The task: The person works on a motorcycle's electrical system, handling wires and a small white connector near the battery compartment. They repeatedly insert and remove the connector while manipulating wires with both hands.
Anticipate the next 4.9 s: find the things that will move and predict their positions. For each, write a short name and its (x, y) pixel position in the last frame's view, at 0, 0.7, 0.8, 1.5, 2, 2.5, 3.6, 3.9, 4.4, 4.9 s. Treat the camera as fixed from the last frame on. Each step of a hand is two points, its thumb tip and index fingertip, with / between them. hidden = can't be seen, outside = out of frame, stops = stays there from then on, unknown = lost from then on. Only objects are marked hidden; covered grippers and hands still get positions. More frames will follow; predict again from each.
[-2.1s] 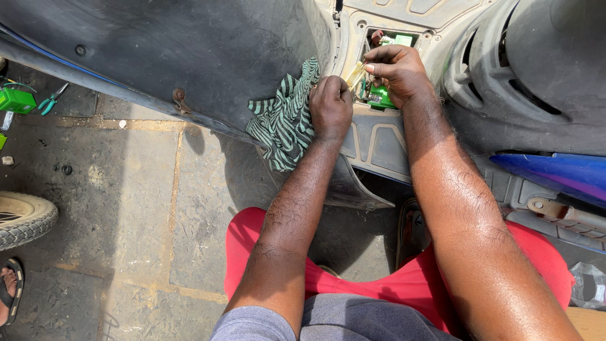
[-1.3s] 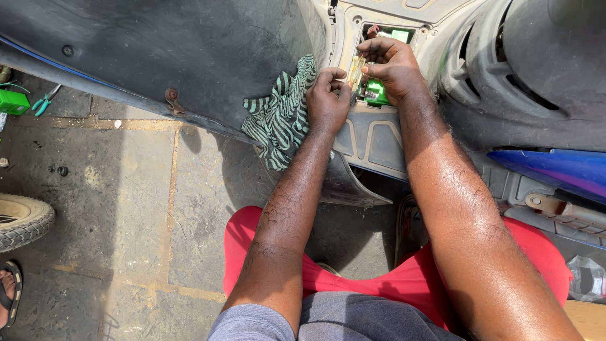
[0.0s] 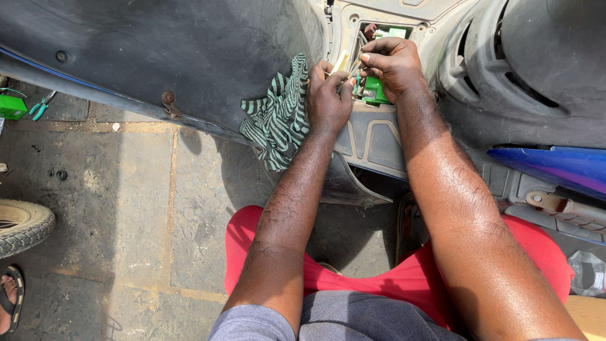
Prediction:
left hand: (351, 82)/(346, 76) (351, 84)/(346, 81) (350, 84)/(345, 82) (352, 83)/(346, 79) (348, 84)/(345, 78) (351, 85)/(347, 81) (340, 71)/(340, 64) (343, 76)/(340, 71) (340, 81)/(342, 55) (339, 77)/(341, 63)
right hand: (364, 54)/(365, 48) (362, 60)/(364, 56) (361, 60)/(363, 57) (361, 60)/(363, 54) (361, 60)/(364, 55) (362, 61)/(363, 56) (357, 63)/(359, 57) (356, 65)/(357, 59) stops

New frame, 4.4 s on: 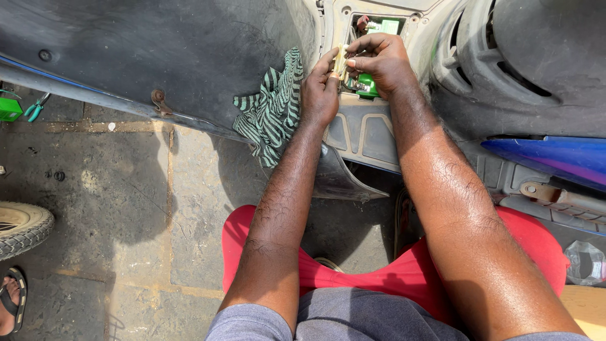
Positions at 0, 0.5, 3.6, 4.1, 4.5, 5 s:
right hand: (349, 60)/(350, 49) (347, 62)/(348, 50) (335, 59)/(336, 45) (337, 58)/(338, 44) (345, 48)/(342, 41) (352, 54)/(351, 40)

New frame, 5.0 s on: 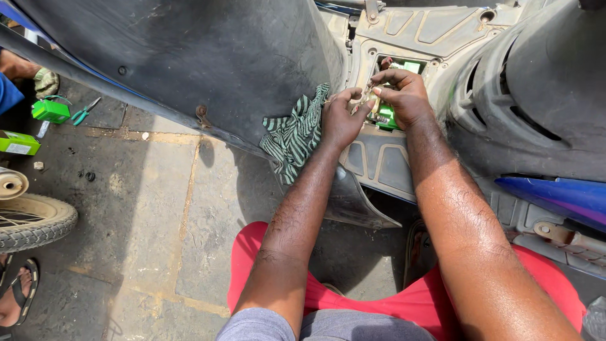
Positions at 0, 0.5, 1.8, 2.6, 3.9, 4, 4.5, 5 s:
right hand: (375, 90)/(376, 78) (374, 92)/(376, 76) (376, 85)/(385, 76) (374, 90)/(372, 75) (367, 97)/(366, 83) (366, 98)/(365, 84) (370, 93)/(372, 81) (374, 90)/(377, 78)

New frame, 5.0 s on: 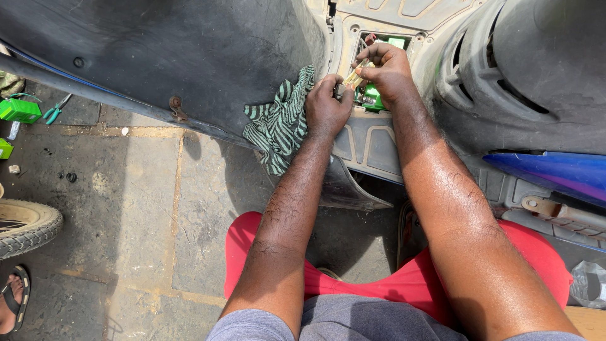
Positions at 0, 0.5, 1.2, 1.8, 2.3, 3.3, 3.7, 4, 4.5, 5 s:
right hand: (358, 70)/(360, 56) (360, 65)/(362, 52) (358, 68)/(355, 55) (362, 61)/(356, 53) (361, 61)/(352, 52) (356, 71)/(350, 57) (355, 70)/(350, 58) (353, 75)/(351, 63) (353, 79)/(354, 68) (356, 73)/(356, 69)

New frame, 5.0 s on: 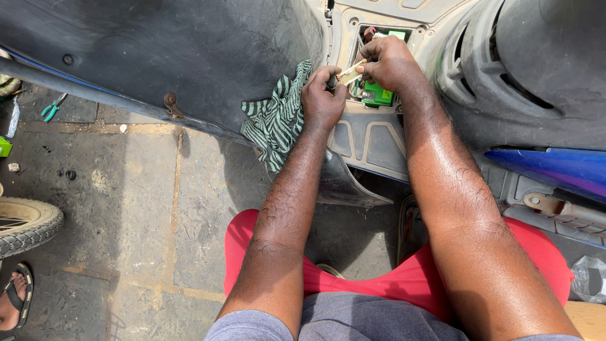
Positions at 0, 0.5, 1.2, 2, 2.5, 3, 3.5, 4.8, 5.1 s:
left hand: (340, 85)/(337, 71) (338, 79)/(342, 66) (346, 81)/(343, 67) (343, 77)/(344, 76) (355, 85)/(347, 75) stops
right hand: (356, 67)/(356, 62) (355, 66)/(354, 63) (361, 67)/(354, 56) (358, 72)/(354, 61) (357, 76)/(353, 66) (357, 80)/(354, 71) stops

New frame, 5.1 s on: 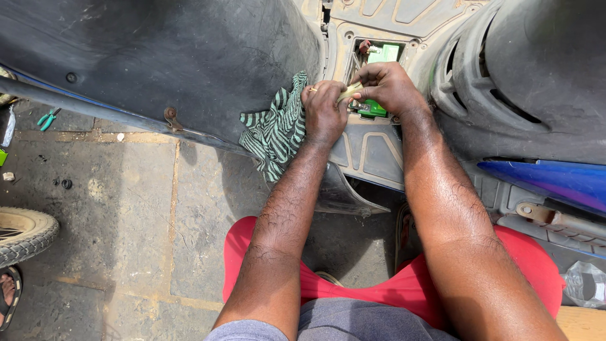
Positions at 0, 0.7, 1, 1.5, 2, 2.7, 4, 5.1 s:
left hand: (347, 99)/(344, 89) (350, 101)/(348, 95) (351, 103)/(348, 97) (352, 103)/(350, 99) (351, 100)/(347, 95) (353, 98)/(350, 92) (353, 98)/(347, 89) (352, 96)/(339, 74)
right hand: (353, 93)/(350, 81) (355, 93)/(355, 84) (355, 95)/(354, 87) (357, 95)/(356, 87) (357, 93)/(354, 81) (357, 94)/(356, 84) (356, 93)/(354, 78) (362, 73)/(362, 68)

